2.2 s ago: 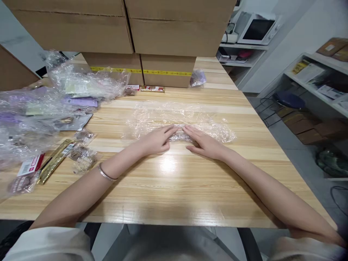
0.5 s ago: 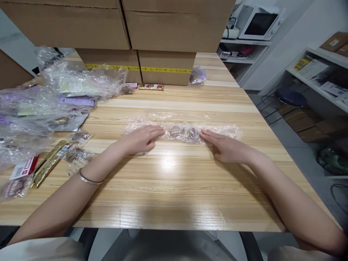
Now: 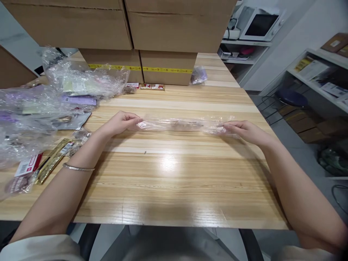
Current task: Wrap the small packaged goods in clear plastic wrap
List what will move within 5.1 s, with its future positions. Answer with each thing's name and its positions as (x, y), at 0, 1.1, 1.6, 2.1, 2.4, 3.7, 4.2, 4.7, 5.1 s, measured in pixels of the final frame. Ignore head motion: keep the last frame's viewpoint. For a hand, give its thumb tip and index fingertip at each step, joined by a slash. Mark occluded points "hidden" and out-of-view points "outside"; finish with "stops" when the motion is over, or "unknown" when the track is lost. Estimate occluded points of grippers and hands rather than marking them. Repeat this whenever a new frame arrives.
small brown snack packets: (185, 125) (180, 130) (187, 129) (189, 130) (185, 127) hidden (198, 60) stops
clear plastic wrap sheet: (184, 125) (184, 130) (205, 130) (206, 130) (185, 126) hidden (198, 59) stops
green and silver foil pouches: (78, 85) (78, 85) (78, 85) (78, 85) (78, 85) (78, 85) (78, 85) (78, 85) (106, 94)
clear plastic wrap sheet: (89, 80) (89, 80) (89, 80) (89, 80) (89, 80) (89, 80) (89, 80) (87, 76) (115, 83)
left hand: (144, 121)/(143, 126) (172, 142)/(163, 137) (205, 142)/(196, 124) (203, 144)/(198, 128) (189, 138)/(191, 138) (161, 108)/(164, 109) (128, 96)/(128, 91) (114, 84)/(116, 83) (152, 86)/(156, 90)
right hand: (223, 127)/(218, 132) (185, 148)/(180, 129) (190, 150)/(185, 140) unknown

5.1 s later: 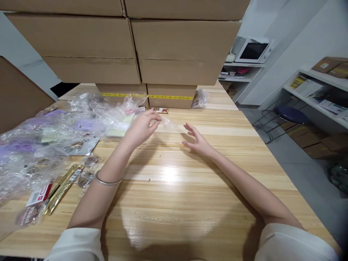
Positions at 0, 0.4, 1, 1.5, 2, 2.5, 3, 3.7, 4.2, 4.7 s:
green and silver foil pouches: (117, 127) (118, 132) (169, 138) (179, 140) (174, 139) (203, 153) (198, 149) (177, 176) (177, 176) (177, 171)
clear plastic wrap sheet: (128, 122) (132, 132) (178, 141) (182, 143) (183, 156) (189, 177) (194, 189) (180, 166) (180, 160) (180, 158)
small red and white packets: hidden (130, 113) (139, 124) stops
left hand: (159, 122)/(162, 123) (150, 144)/(149, 125) (142, 122)/(129, 116) (171, 140)/(166, 125) (166, 181)/(171, 180) (143, 210)/(130, 216) (140, 210)/(154, 202) (144, 174)/(141, 184) (140, 157)/(134, 161) (157, 180)/(170, 164)
right hand: (182, 142)/(184, 123) (169, 141)/(164, 140) (225, 151)/(223, 156) (195, 133)/(201, 142) (170, 139)/(181, 130) (204, 155)/(202, 150) (201, 153)/(194, 144) (210, 233)/(187, 190) (213, 148)/(214, 144) (192, 191)/(181, 165)

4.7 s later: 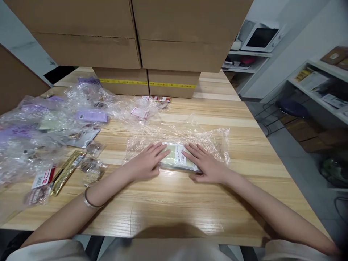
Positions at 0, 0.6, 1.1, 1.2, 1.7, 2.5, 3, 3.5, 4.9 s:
green and silver foil pouches: (178, 157) (192, 151) (189, 148) (189, 148) (189, 148) (189, 148) (186, 148) (186, 147) (203, 94)
clear plastic wrap sheet: (181, 146) (185, 150) (186, 149) (186, 149) (180, 148) (169, 145) (187, 146) (187, 147) (203, 94)
left hand: (158, 166)/(170, 152) (145, 150)/(142, 159) (140, 142)/(135, 137) (141, 139)/(139, 128) (189, 165)/(193, 150) (133, 145)/(136, 130) (196, 154)/(200, 139) (189, 161)/(195, 152) (159, 123)/(159, 118)
right hand: (191, 177)/(182, 153) (222, 154)/(214, 158) (232, 136)/(238, 133) (235, 136)/(240, 135) (212, 143)/(208, 144) (190, 155)/(183, 145) (202, 144)/(199, 145) (194, 142)/(188, 142) (209, 95)/(212, 93)

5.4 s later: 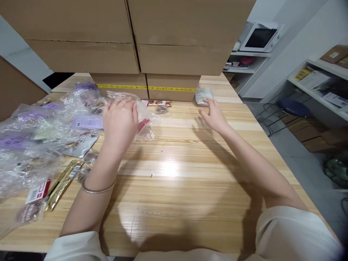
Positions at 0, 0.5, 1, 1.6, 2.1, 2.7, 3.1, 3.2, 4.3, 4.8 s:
small red and white packets: (141, 125) (132, 134) (122, 143) stops
clear plastic wrap sheet: (130, 112) (147, 117) (178, 124) (230, 124) (203, 157) (203, 151) (190, 159) (189, 150) (186, 168) (184, 169)
crumpled clear plastic wrap sheet: hidden hidden (125, 127) (148, 131) (135, 135) stops
left hand: (136, 104)/(139, 102) (157, 116)/(159, 105) (178, 132)/(180, 128) (164, 150)/(166, 140) (182, 151)/(175, 134) (205, 159)/(197, 154) (188, 151)/(190, 156) (176, 144)/(174, 158) (165, 169)/(159, 175) (171, 128)/(167, 118)
right hand: (200, 110)/(202, 100) (175, 144)/(172, 125) (199, 129)/(194, 114) (272, 117)/(250, 102) (238, 138)/(225, 124) (211, 137)/(210, 119) (201, 139)/(186, 144) (201, 142)/(194, 133) (183, 181)/(176, 156) (184, 186)/(176, 160)

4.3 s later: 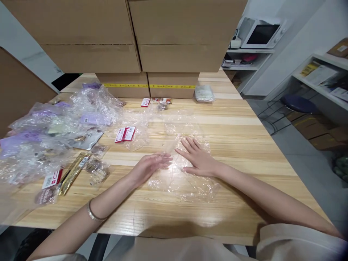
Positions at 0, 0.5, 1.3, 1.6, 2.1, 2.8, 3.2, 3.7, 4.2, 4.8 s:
small red and white packets: (125, 134) (125, 134) (129, 131) (121, 123) (193, 156) (193, 155) (193, 155) (193, 155) (194, 155) (190, 161)
clear plastic wrap sheet: (185, 159) (182, 160) (183, 161) (183, 161) (183, 161) (183, 160) (181, 147) (181, 140) (183, 140) (182, 143)
left hand: (164, 157)/(159, 164) (170, 122)/(166, 114) (135, 132)/(125, 131) (125, 127)/(118, 125) (194, 164)/(197, 156) (152, 166)/(161, 169) (173, 173)/(174, 152) (175, 161)/(181, 155) (186, 163)/(192, 155) (187, 167)/(187, 158)

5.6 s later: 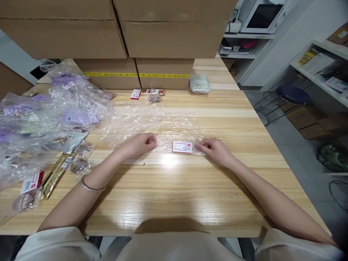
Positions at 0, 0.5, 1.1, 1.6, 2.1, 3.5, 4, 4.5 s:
small red and white packets: (182, 147) (181, 146) (184, 142) (185, 144) (183, 141) (181, 137) (189, 117) (193, 86)
clear plastic wrap sheet: (175, 135) (176, 134) (180, 140) (178, 143) (173, 140) (181, 136) (189, 117) (193, 85)
left hand: (157, 144)/(155, 145) (163, 148)/(170, 144) (170, 152)/(171, 139) (163, 139)/(162, 134) (176, 159)/(170, 146) (179, 151)/(188, 147) (166, 138)/(171, 134) (162, 134)/(166, 128)
right hand: (196, 144)/(202, 151) (195, 150)/(188, 145) (196, 152)/(195, 133) (200, 140)/(206, 147) (189, 154)/(183, 140) (188, 157)/(182, 141) (192, 117)/(195, 116) (192, 79)/(193, 79)

